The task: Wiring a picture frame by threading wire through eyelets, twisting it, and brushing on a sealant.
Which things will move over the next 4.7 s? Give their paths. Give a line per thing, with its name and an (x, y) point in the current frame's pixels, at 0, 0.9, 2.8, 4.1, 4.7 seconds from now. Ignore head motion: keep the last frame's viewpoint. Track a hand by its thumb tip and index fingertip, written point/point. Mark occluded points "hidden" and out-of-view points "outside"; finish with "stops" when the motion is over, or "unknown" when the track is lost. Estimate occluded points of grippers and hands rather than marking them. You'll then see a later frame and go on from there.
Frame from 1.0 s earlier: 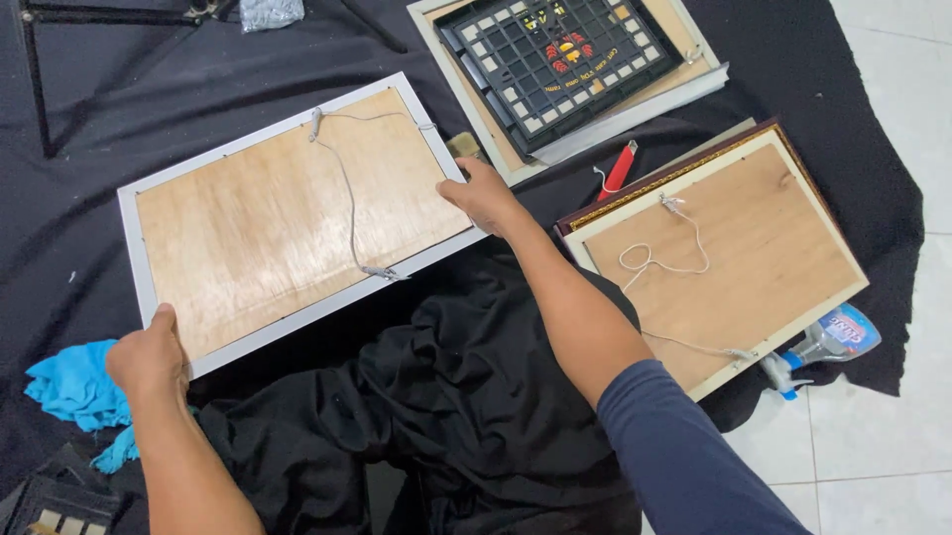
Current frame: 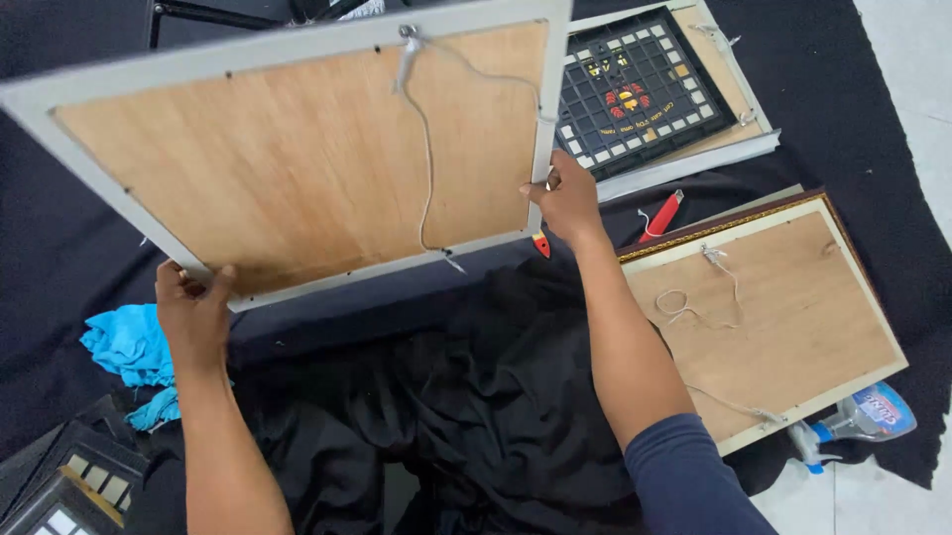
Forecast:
black picture frame with tulip print and wooden back: (320, 156) (324, 191) (917, 355) (823, 303) (807, 299)
left hand: (225, 275)/(197, 259) (56, 300)/(184, 249) (752, 356)/(735, 335) (775, 230)/(727, 231) (754, 232)/(699, 231)
right hand: (530, 194)/(535, 171) (576, 161)/(535, 170) outside (934, 316)/(935, 343) (915, 316)/(919, 333)

